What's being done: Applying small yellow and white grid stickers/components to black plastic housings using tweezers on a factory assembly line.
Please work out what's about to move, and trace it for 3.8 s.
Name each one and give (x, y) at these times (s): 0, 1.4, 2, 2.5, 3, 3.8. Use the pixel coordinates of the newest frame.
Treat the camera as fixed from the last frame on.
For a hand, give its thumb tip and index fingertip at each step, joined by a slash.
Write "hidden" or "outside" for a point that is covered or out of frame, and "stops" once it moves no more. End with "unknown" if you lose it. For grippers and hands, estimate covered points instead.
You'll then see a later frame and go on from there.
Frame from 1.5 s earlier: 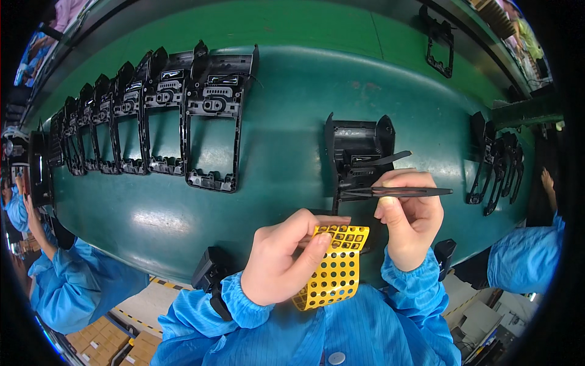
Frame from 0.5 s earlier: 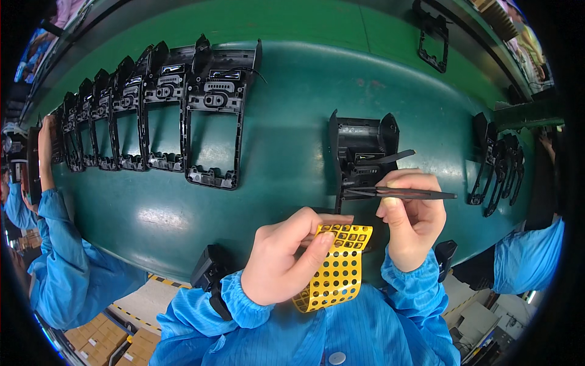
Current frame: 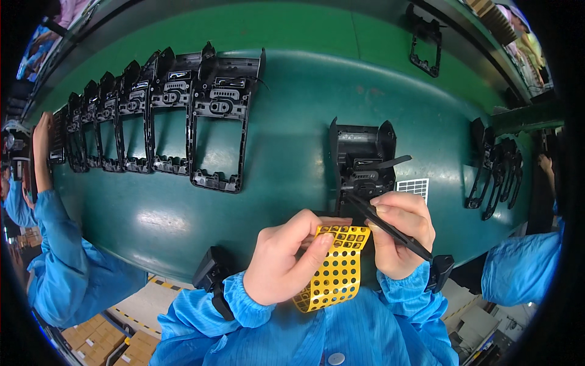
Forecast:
black tweezers: (391, 229) (402, 215) (414, 183) stops
right hand: (366, 222)/(382, 211) (396, 223)/(397, 206) (409, 187)/(411, 174) (403, 190)/(407, 175) stops

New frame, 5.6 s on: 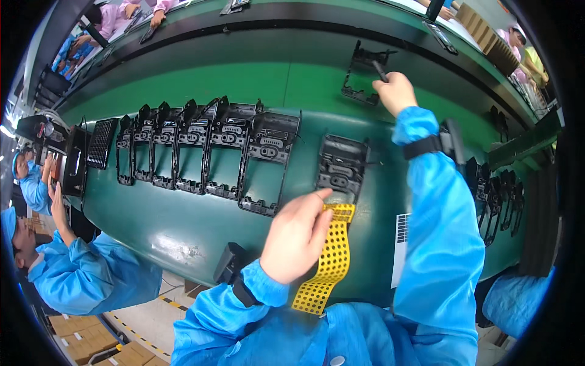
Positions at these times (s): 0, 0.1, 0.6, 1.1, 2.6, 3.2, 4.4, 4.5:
black tweezers: (380, 71) (405, 96) (392, 252) (439, 235) (410, 223) (399, 224) (399, 229) (398, 231)
yellow sticker sheet: (333, 256) (313, 253) (341, 269) (342, 272) (334, 273) (330, 272) stops
black plastic housing: (340, 183) (315, 172) stops
black plastic housing: (366, 73) (381, 84) (369, 220) (371, 213) stops
left hand: (325, 212)/(324, 207) (305, 202)/(304, 196) (331, 257)/(328, 256) (396, 276)/(394, 270) (340, 260)/(337, 261) (342, 256)/(339, 254) stops
right hand: (375, 83)/(382, 84) (393, 107)/(400, 110) (395, 251)/(397, 241) (436, 237)/(436, 231) (400, 230)/(404, 217) (385, 229)/(392, 219) stops

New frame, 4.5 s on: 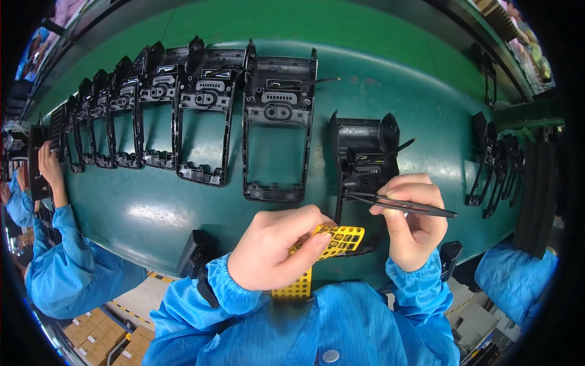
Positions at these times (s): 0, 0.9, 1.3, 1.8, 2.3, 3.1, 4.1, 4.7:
black tweezers: (402, 205) (395, 213) (422, 186) (418, 178) (417, 178) (417, 180) (419, 178) (406, 231)
right hand: (380, 206)/(393, 193) (387, 222)/(390, 203) (421, 191)/(422, 176) (410, 184)/(411, 170) (410, 184)/(410, 169) (408, 187)/(410, 171) (411, 185)/(411, 170) (381, 213)/(395, 205)

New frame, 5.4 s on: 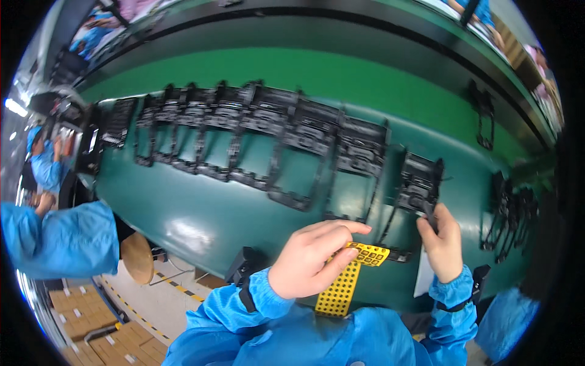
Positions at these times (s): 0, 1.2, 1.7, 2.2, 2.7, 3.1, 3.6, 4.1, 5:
black tweezers: (431, 220) (414, 195) (431, 193) (496, 131) (503, 134) (470, 238) (500, 251) (483, 258) (487, 254)
yellow sticker sheet: (346, 276) (187, 143) (155, 160) (349, 332) (367, 287) (369, 288) (447, 316) (398, 296) hidden
black plastic housing: (413, 201) (398, 195) (397, 194) (407, 193) (406, 183) (404, 173) stops
black plastic housing: (483, 114) (483, 114) (483, 114) (487, 120) (496, 127) (466, 221) (450, 220) stops
left hand: (352, 250)/(342, 251) (134, 140)/(140, 138) (110, 168)/(117, 155) (338, 309)/(344, 312) (391, 247)/(396, 250) (399, 246)/(398, 256) (443, 312)/(442, 307) (446, 292)/(445, 285) (448, 289)/(450, 281)
right hand: (420, 223)/(428, 225) (405, 204)/(412, 204) (420, 202)/(428, 202) (496, 133)/(504, 137) (498, 141)/(501, 142) (465, 241)/(472, 237) (508, 246)/(489, 246) (480, 260)/(481, 251) (484, 256)/(483, 249)

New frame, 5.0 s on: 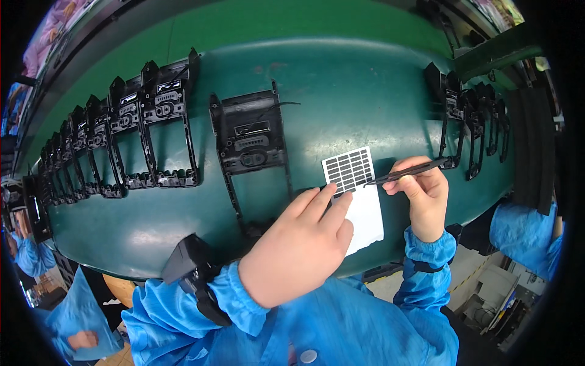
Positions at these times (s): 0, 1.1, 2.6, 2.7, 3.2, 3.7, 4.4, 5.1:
black tweezers: (407, 172) (301, 162) (281, 179) (282, 178) (279, 177) (316, 145) (317, 138) (317, 139)
left hand: (333, 241)/(331, 230) (230, 211)/(226, 224) (226, 209)/(228, 216) (226, 209)/(228, 216) (232, 209)/(226, 218) (229, 209)/(224, 221) (220, 208)/(222, 220) (224, 210)/(219, 221)
right hand: (401, 177)/(398, 167) (288, 170)/(288, 151) (271, 190)/(277, 167) (272, 190)/(276, 167) (271, 189)/(275, 167) (314, 148)/(315, 133) (308, 146)/(307, 130) (305, 148)/(305, 130)

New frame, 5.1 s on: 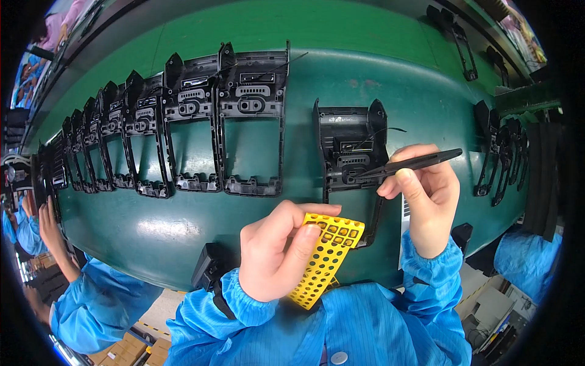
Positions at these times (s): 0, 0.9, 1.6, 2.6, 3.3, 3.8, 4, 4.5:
black tweezers: (409, 165) (384, 171) (348, 116) (447, 47) (410, 213) (459, 201) stops
yellow sticker sheet: (324, 259) (322, 265) (300, 251) (352, 263) (413, 303) (414, 280) (412, 281) (405, 290)
black plastic housing: (352, 168) (356, 148) (320, 116) (288, 114) stops
black plastic housing: (456, 42) (456, 42) (456, 42) (431, 39) (392, 177) (377, 174) stops
left hand: (315, 224)/(304, 235) (316, 220)/(308, 235) (274, 198)/(271, 211) (333, 235)/(332, 232) (426, 298)/(427, 291) (419, 250)/(416, 245) stops
right hand: (399, 172)/(398, 154) (375, 181)/(385, 181) (337, 134)/(348, 135) (448, 57)/(453, 60) (410, 215)/(415, 196) (457, 202)/(453, 194) (454, 203)/(453, 192) (452, 203)/(453, 190)

